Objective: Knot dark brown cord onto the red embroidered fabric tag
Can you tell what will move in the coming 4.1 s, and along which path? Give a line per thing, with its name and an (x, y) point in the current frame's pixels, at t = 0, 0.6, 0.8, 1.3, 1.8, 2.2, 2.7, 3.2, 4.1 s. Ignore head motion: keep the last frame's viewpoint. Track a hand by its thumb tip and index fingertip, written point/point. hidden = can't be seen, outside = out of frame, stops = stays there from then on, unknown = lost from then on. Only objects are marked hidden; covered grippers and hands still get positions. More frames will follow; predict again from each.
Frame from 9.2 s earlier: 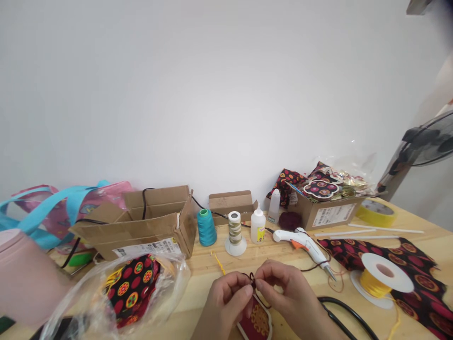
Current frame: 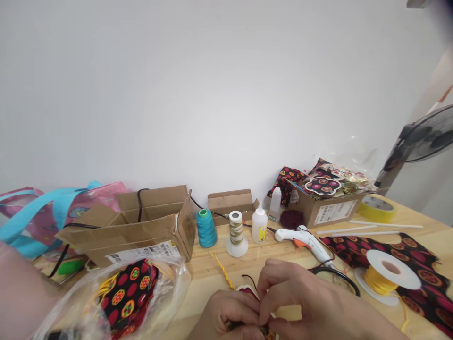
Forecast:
red embroidered fabric tag: (259, 319) (265, 324) (261, 323) (258, 319) (254, 316) (248, 317) (261, 323) (262, 323) (264, 319)
dark brown cord: (256, 295) (258, 305) (257, 300) (250, 288) (247, 283) (248, 283) (258, 295) stops
left hand: (267, 331)/(278, 334) (259, 323)/(269, 323) (256, 310)/(267, 316) (249, 298)/(258, 312) (250, 294)/(252, 302) (251, 297)/(254, 296) (260, 303)/(259, 308) (258, 308)/(261, 317) (262, 306)/(259, 320)
right hand: (276, 324)/(261, 331) (268, 299)/(269, 319) (268, 295)/(270, 313) (262, 299)/(263, 318) (262, 288)/(259, 302) (256, 302)/(257, 313) (256, 284)/(263, 290) (264, 296)/(267, 298) (260, 276)/(267, 283)

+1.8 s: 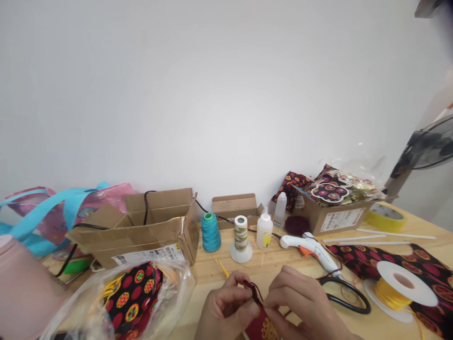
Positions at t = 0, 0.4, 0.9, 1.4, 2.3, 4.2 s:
red embroidered fabric tag: (263, 327) (257, 327) (269, 334) (269, 334) (272, 330) hidden
dark brown cord: (255, 291) (256, 291) (265, 304) (266, 308) (267, 306) (266, 294)
left hand: (258, 303)/(261, 312) (259, 307)/(262, 305) (267, 313)/(266, 318) (265, 318)/(269, 327) (270, 316)/(267, 330) unknown
right hand: (270, 297)/(268, 312) (264, 311)/(265, 324) (263, 293)/(271, 299) (271, 306)/(275, 308) (268, 285)/(275, 292) (269, 273)/(269, 276)

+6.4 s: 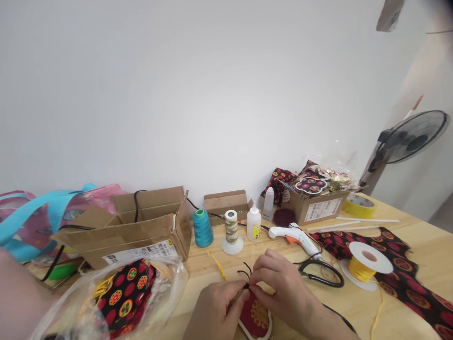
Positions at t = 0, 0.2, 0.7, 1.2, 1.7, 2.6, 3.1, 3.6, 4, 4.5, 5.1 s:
left hand: (249, 291)/(258, 301) (250, 290)/(256, 307) (245, 280)/(256, 283) (246, 280)/(244, 307) (243, 275)/(237, 303) (247, 281)/(241, 309) (244, 273)/(237, 301) (244, 276)/(237, 305) (248, 285)/(247, 313) (242, 276)/(239, 303) (245, 280)/(238, 307)
right hand: (255, 281)/(250, 288) (259, 283)/(253, 289) (250, 278)/(254, 284) (258, 284)/(253, 290) (251, 281)/(252, 287) (257, 285)/(252, 291) (247, 278)/(251, 286) (255, 282)/(253, 289) (254, 285)/(253, 295) (259, 262)/(261, 272) (254, 280)/(249, 286)

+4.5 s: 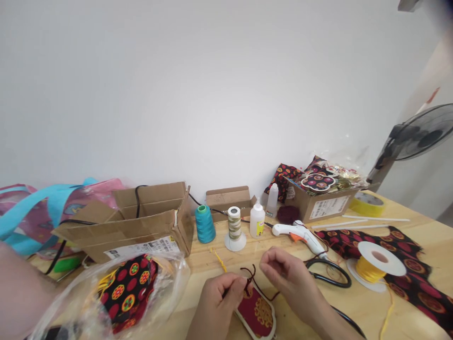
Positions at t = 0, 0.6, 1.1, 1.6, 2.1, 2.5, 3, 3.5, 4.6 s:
left hand: (245, 274)/(242, 300) (248, 277)/(241, 305) (249, 279)/(244, 307) (250, 278)/(242, 306) (249, 279)/(247, 301) (246, 275)/(248, 295) (247, 276)/(248, 300) (248, 279)/(249, 304) (247, 283)/(249, 281)
right hand: (263, 259)/(265, 269) (258, 278)/(252, 284) (255, 280)/(253, 289) (260, 281)/(257, 292) (258, 278)/(259, 290) (253, 276)/(257, 293) (261, 271)/(265, 281) (263, 273)/(264, 277) (253, 275)/(259, 298)

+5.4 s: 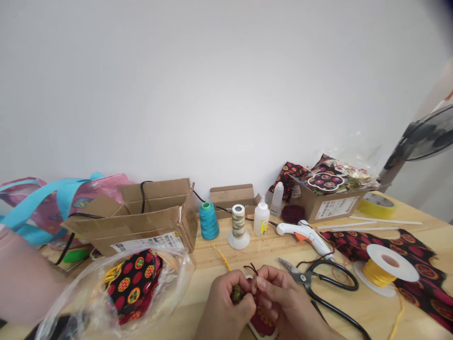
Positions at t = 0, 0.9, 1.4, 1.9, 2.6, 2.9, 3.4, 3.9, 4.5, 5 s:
left hand: (250, 298)/(250, 301) (252, 286)/(251, 292) (257, 289)/(261, 282) (255, 280)/(256, 301) (252, 275)/(253, 293) (254, 276)/(255, 297) (254, 280)/(254, 302) (254, 277)/(252, 300) (257, 284)/(255, 308) (253, 279)/(252, 300)
right hand: (257, 276)/(259, 289) (258, 286)/(257, 288) (264, 279)/(262, 284) (259, 279)/(262, 285) (255, 276)/(258, 287) (261, 279)/(260, 289) (270, 277)/(266, 288) (260, 277)/(257, 294) (271, 281)/(264, 292) (262, 278)/(259, 288)

